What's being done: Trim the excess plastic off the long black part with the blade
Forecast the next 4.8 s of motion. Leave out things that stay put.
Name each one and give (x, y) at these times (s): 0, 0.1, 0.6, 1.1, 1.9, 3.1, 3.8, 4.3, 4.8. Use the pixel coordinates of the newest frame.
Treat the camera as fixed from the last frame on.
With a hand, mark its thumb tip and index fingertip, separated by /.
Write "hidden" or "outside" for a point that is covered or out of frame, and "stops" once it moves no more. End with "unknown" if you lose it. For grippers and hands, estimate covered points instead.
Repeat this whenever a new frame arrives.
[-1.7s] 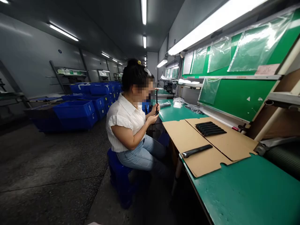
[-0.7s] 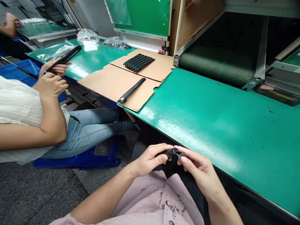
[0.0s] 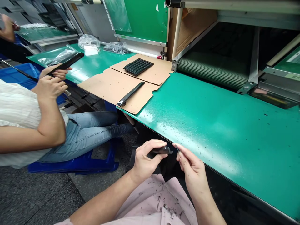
long black plastic part: (160, 151) (160, 148) (159, 148) (173, 118) (126, 101) (144, 114) (159, 115) stops
pink-handled trimming knife: (179, 154) (177, 153) (172, 153) (207, 146) (164, 160) hidden (180, 144) (178, 146) (178, 150)
left hand: (166, 156)/(167, 148) (163, 151)/(164, 144) (161, 151)/(163, 146) (182, 130)/(184, 121) (138, 102)/(135, 105) (149, 102)/(148, 103) (167, 106)/(167, 107) (166, 106)/(164, 105) (156, 103)/(163, 102)
right hand: (179, 153)/(173, 145) (179, 154)/(173, 145) (176, 156)/(171, 146) (196, 136)/(193, 139) (171, 136)/(166, 131) unknown

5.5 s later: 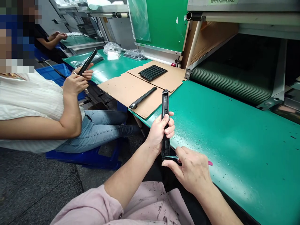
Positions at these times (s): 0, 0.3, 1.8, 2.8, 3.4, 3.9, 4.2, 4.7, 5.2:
long black plastic part: (165, 124) (162, 123) (164, 122) (167, 123) (171, 130) (175, 136) (172, 133) (172, 130) (167, 130)
pink-handled trimming knife: (187, 161) (182, 176) (188, 167) (186, 154) (187, 155) (208, 155) (201, 152) (194, 164) (191, 154)
left hand: (170, 113)/(173, 114) (167, 112)/(170, 112) (164, 110)/(169, 125) (165, 109)/(178, 113) (169, 111)/(180, 115) (174, 116)/(184, 120) (171, 113)/(179, 117) (178, 113)/(177, 118) (174, 116)/(170, 123)
right hand: (164, 162)/(180, 163) (159, 180)/(174, 179) (173, 160)/(179, 174) (177, 153)/(173, 161) (181, 155)/(182, 153) (195, 158)/(190, 156) (196, 151)/(194, 148) (186, 162)/(184, 154) (179, 149)/(180, 156)

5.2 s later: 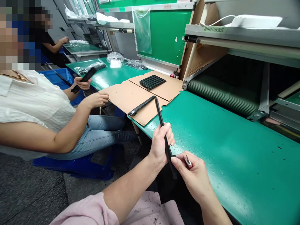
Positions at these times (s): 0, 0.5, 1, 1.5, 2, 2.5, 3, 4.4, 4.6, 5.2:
long black plastic part: (165, 137) (142, 141) (143, 137) (166, 137) (165, 139) (168, 145) (173, 157) (171, 153) (169, 151) (165, 148)
pink-handled trimming knife: (188, 162) (198, 152) (211, 150) (186, 158) (190, 149) (190, 156) (220, 128) (201, 158) (198, 157) (194, 148)
left hand: (173, 124)/(168, 131) (171, 133)/(166, 136) (168, 133)/(164, 134) (166, 120)/(172, 131) (167, 120)/(172, 131) (171, 125)/(174, 138) (177, 143)/(178, 158) (173, 156)/(168, 159) (174, 159)/(173, 161) (170, 151)/(162, 154)
right hand: (176, 156)/(177, 164) (189, 143)/(189, 139) (204, 144)/(207, 140) (164, 165)/(175, 161) (182, 147)/(178, 143) (182, 153)/(182, 146) (213, 120)/(210, 118) (183, 157)/(191, 161) (178, 150)/(186, 157) (180, 150)/(187, 153)

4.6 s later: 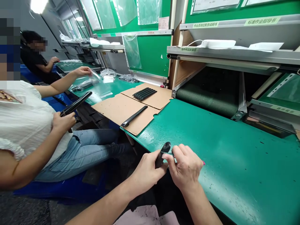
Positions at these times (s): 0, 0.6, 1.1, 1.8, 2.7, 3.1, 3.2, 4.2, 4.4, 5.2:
long black plastic part: (160, 157) (156, 155) (156, 155) (157, 141) (139, 116) (143, 115) (146, 116) (154, 136) (156, 138) (166, 158)
pink-handled trimming knife: (185, 159) (181, 151) (180, 156) (187, 159) (189, 162) (191, 161) (194, 162) (178, 170) (178, 167) (202, 138)
left hand: (165, 165)/(165, 167) (161, 158)/(153, 161) (156, 160)/(151, 160) (158, 137)/(160, 138) (141, 134)/(156, 129) (143, 133)/(158, 132) (144, 130)/(158, 131) (151, 122)/(158, 128) (153, 124)/(159, 131) (166, 142)/(172, 154)
right hand: (166, 155)/(176, 161) (167, 154)/(176, 157) (167, 157)/(175, 164) (170, 157)/(168, 155) (168, 157)/(169, 156) (168, 156)/(170, 158) (169, 155)/(171, 157) (169, 166)/(168, 161) (168, 166)/(167, 161) (193, 133)/(196, 128)

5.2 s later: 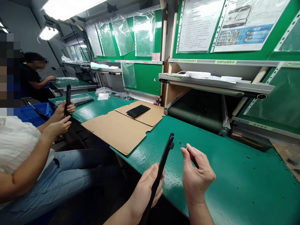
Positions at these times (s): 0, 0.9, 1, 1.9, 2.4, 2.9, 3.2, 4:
long black plastic part: (157, 180) (168, 178) (168, 178) (135, 151) (142, 157) (142, 156) (143, 157) (151, 169)
pink-handled trimming knife: (191, 157) (201, 164) (205, 165) (170, 185) (172, 187) (169, 200) (172, 194) (186, 159)
left hand: (158, 162)/(164, 176) (170, 193)/(169, 193) (169, 193)/(170, 196) (134, 140)/(141, 143) (143, 145)/(148, 147) (143, 146)/(149, 148) (145, 146)/(151, 149) (151, 163)/(159, 159)
right hand: (183, 151)/(185, 147) (185, 156)/(184, 151) (190, 155)/(184, 153) (156, 183)/(158, 179) (148, 192)/(164, 192) (141, 212)/(161, 211) (144, 202)/(163, 200) (182, 159)/(182, 152)

